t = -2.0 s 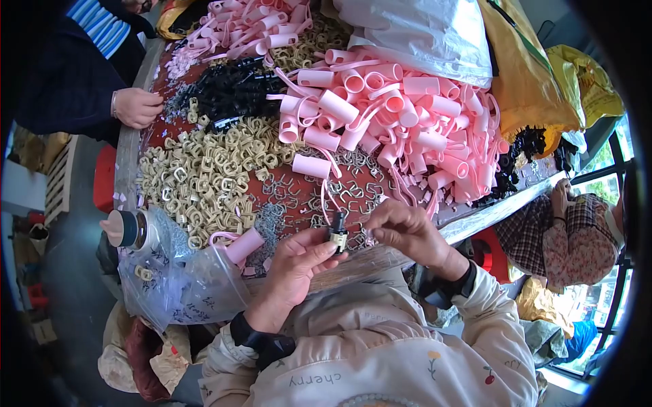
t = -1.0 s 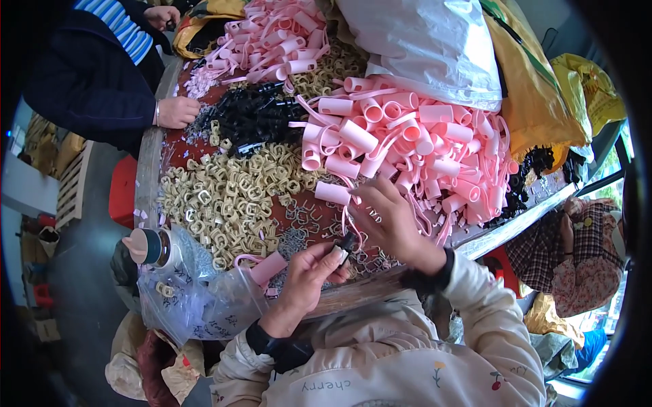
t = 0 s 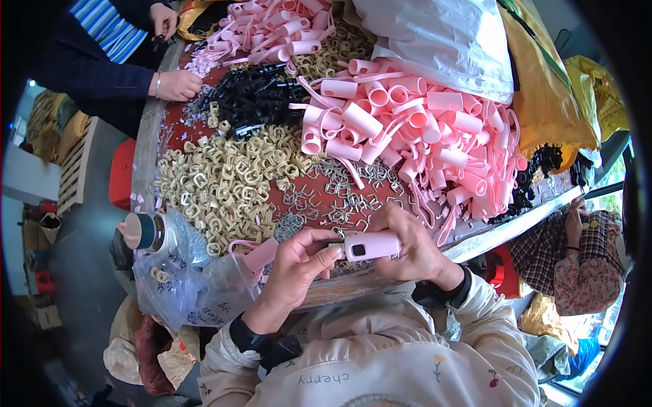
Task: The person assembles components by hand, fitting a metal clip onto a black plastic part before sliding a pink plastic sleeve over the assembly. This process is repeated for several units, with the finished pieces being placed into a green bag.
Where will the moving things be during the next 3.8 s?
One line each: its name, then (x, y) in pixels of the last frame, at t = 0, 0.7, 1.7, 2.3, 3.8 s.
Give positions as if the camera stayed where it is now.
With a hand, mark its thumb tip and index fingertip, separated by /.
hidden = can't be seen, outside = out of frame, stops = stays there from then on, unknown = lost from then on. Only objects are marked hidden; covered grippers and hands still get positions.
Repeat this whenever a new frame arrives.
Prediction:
black plastic part: hidden hidden hidden (279, 238) (336, 218)
left hand: (334, 249)/(338, 237) (344, 252)/(339, 230) (245, 131)/(239, 116) (261, 235)/(281, 224) (347, 218)/(335, 209)
right hand: (382, 254)/(377, 231) (377, 273)/(362, 224) (491, 288)/(498, 280) (340, 207)/(342, 200) (358, 206)/(357, 218)

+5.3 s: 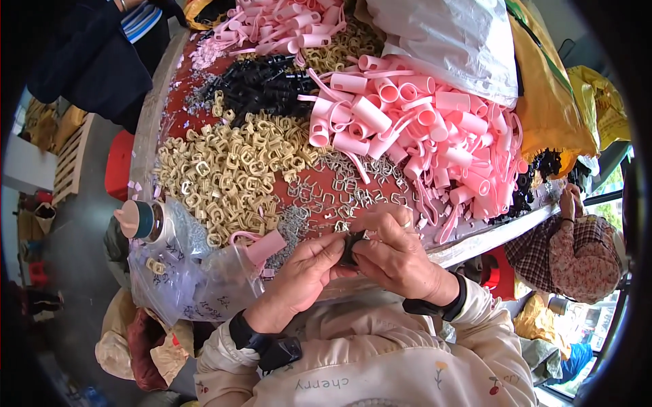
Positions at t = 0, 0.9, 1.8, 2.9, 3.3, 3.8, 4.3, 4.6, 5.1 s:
black plastic part: (351, 247) (335, 242) (342, 243) (340, 233) (352, 246) (355, 250) (315, 226) (338, 236) (356, 234)
U-shaped metal clip: hidden hidden (381, 202) (372, 228) (363, 255) hidden hidden hidden hidden
left hand: (337, 239)/(357, 233) (323, 244)/(339, 237) (328, 246)/(343, 235) (328, 241)/(342, 225) (335, 250)/(349, 235) (345, 259)/(355, 246) (308, 235)/(316, 227) (329, 247)/(333, 236) (347, 245)/(360, 236)
right hand: (363, 258)/(365, 250) (393, 221)/(391, 203) (389, 210)/(391, 216) (378, 236)/(379, 240) (369, 258)/(374, 249) (365, 271)/(373, 260) (356, 257)/(356, 243) (356, 248)/(354, 252) (369, 237)/(360, 229)

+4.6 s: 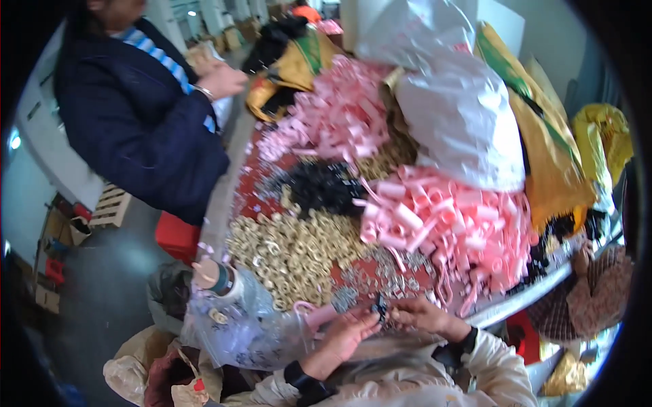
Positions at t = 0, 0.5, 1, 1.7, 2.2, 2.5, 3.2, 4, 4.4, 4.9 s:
black plastic part: (380, 307) (395, 305) (402, 307) (406, 309) (401, 309) (397, 306) (402, 301) (411, 302) (415, 303) (385, 302)
beige plastic clip: hidden hidden (410, 302) (412, 312) (400, 314) (396, 311) (404, 309) hidden hidden (382, 306)
left hand: (373, 315)/(376, 307) (387, 312)/(397, 307) (392, 315)/(404, 302) (398, 314)/(405, 307) (392, 314)/(399, 308) (388, 310)/(397, 303) (398, 313)/(403, 302) (407, 315)/(417, 315) (402, 306)/(410, 308) (379, 304)/(388, 297)
right hand: (394, 316)/(392, 320) (404, 307)/(398, 302) (417, 303)/(411, 307) (419, 302)/(419, 307) (416, 309)/(422, 303) (458, 280)/(461, 272) (414, 316)/(410, 323) (410, 330)/(417, 313) (433, 269)/(440, 257) (454, 264)/(459, 252)

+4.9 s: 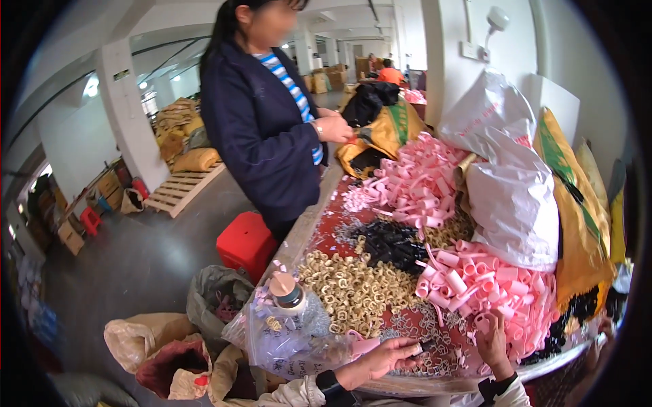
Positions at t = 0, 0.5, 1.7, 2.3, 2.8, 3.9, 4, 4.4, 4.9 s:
black plastic part: (420, 347) (436, 349) hidden (455, 364) hidden hidden hidden hidden hidden
pink plastic sleeve: (483, 324) (461, 351) (452, 374) (463, 379) (478, 388) hidden hidden hidden hidden
black plastic part: hidden hidden hidden hidden hidden (402, 294) (399, 316) (394, 400) (407, 385)
beige plastic clip: (417, 350) (434, 348) hidden hidden hidden hidden hidden hidden hidden
left hand: (416, 347)/(423, 345) (438, 348)/(441, 341) (444, 365)/(443, 336) (449, 376)/(455, 343) (455, 373)/(457, 355) (396, 295)/(401, 286) (391, 316)/(399, 307) outside (409, 390)/(417, 386)
right hand: (481, 329)/(488, 319) (455, 356)/(460, 342) (444, 396)/(446, 350) (451, 398)/(460, 349) (473, 396)/(476, 381) (421, 362)/(418, 354) (412, 354)/(409, 347) (406, 349)/(404, 343) (424, 363)/(424, 359)

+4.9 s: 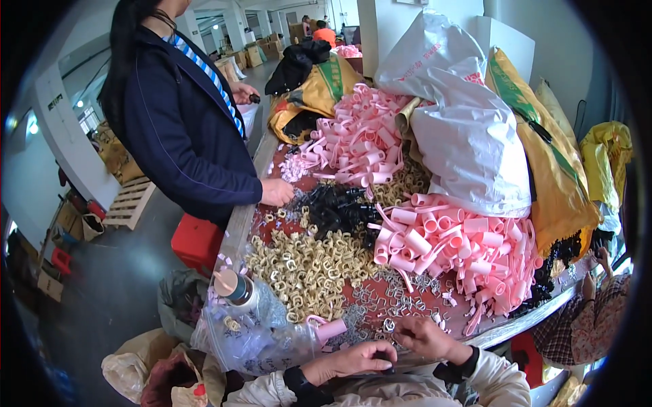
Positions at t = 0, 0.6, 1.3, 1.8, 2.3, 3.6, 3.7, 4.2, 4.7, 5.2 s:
black plastic part: (386, 364) (393, 329) (399, 345) (396, 335) (399, 333) (390, 323) (392, 324) (391, 327) (397, 331) (398, 335)
left hand: (389, 370)/(397, 364) (383, 333)/(392, 323) (393, 347)/(401, 342) (388, 339)/(396, 335) (388, 336)/(398, 332) (379, 326)/(386, 320) (382, 328)/(391, 321) (379, 328)/(391, 325) (384, 334)/(394, 328) (387, 341)/(397, 333)
right hand: (398, 339)/(398, 334) (395, 342)/(399, 337) (404, 354)/(410, 349) (401, 344)/(404, 340) (411, 335)/(411, 327) (406, 321)/(402, 333) (404, 326)/(401, 338) (407, 336)/(409, 332) (411, 331)/(414, 333) (404, 344)/(409, 338)

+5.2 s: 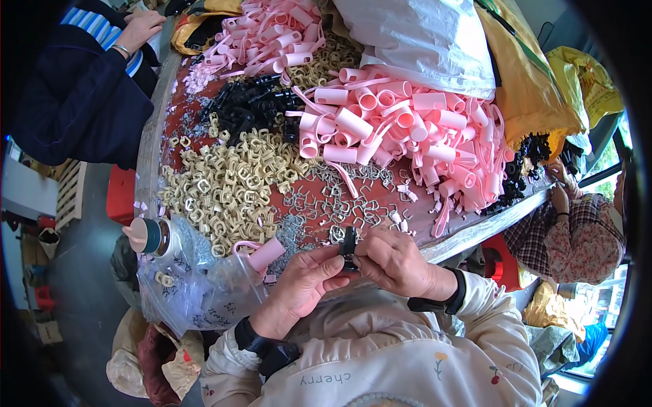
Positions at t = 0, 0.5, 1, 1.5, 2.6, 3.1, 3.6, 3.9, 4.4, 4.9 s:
black plastic part: (348, 250) (344, 248) (295, 240) (293, 224) (324, 237) (335, 243) (334, 244) (316, 238) stops
beige plastic clip: hidden hidden hidden hidden (342, 246) (344, 244) (335, 254) (316, 244) stops
left hand: (336, 260)/(347, 246) (337, 262)/(346, 252) (287, 251)/(294, 243) (288, 239)/(291, 233) (316, 248)/(325, 236) (323, 253)/(335, 238) (323, 249)/(333, 240) (308, 239)/(322, 236) stops
right hand: (360, 263)/(365, 254) (352, 264)/(358, 250) (292, 195)/(289, 187) (313, 225)/(304, 222) (352, 240)/(348, 246) (352, 241)/(351, 247) (345, 244)/(346, 230) (370, 228)/(370, 213) (369, 220)/(369, 215) (389, 217)/(389, 206)

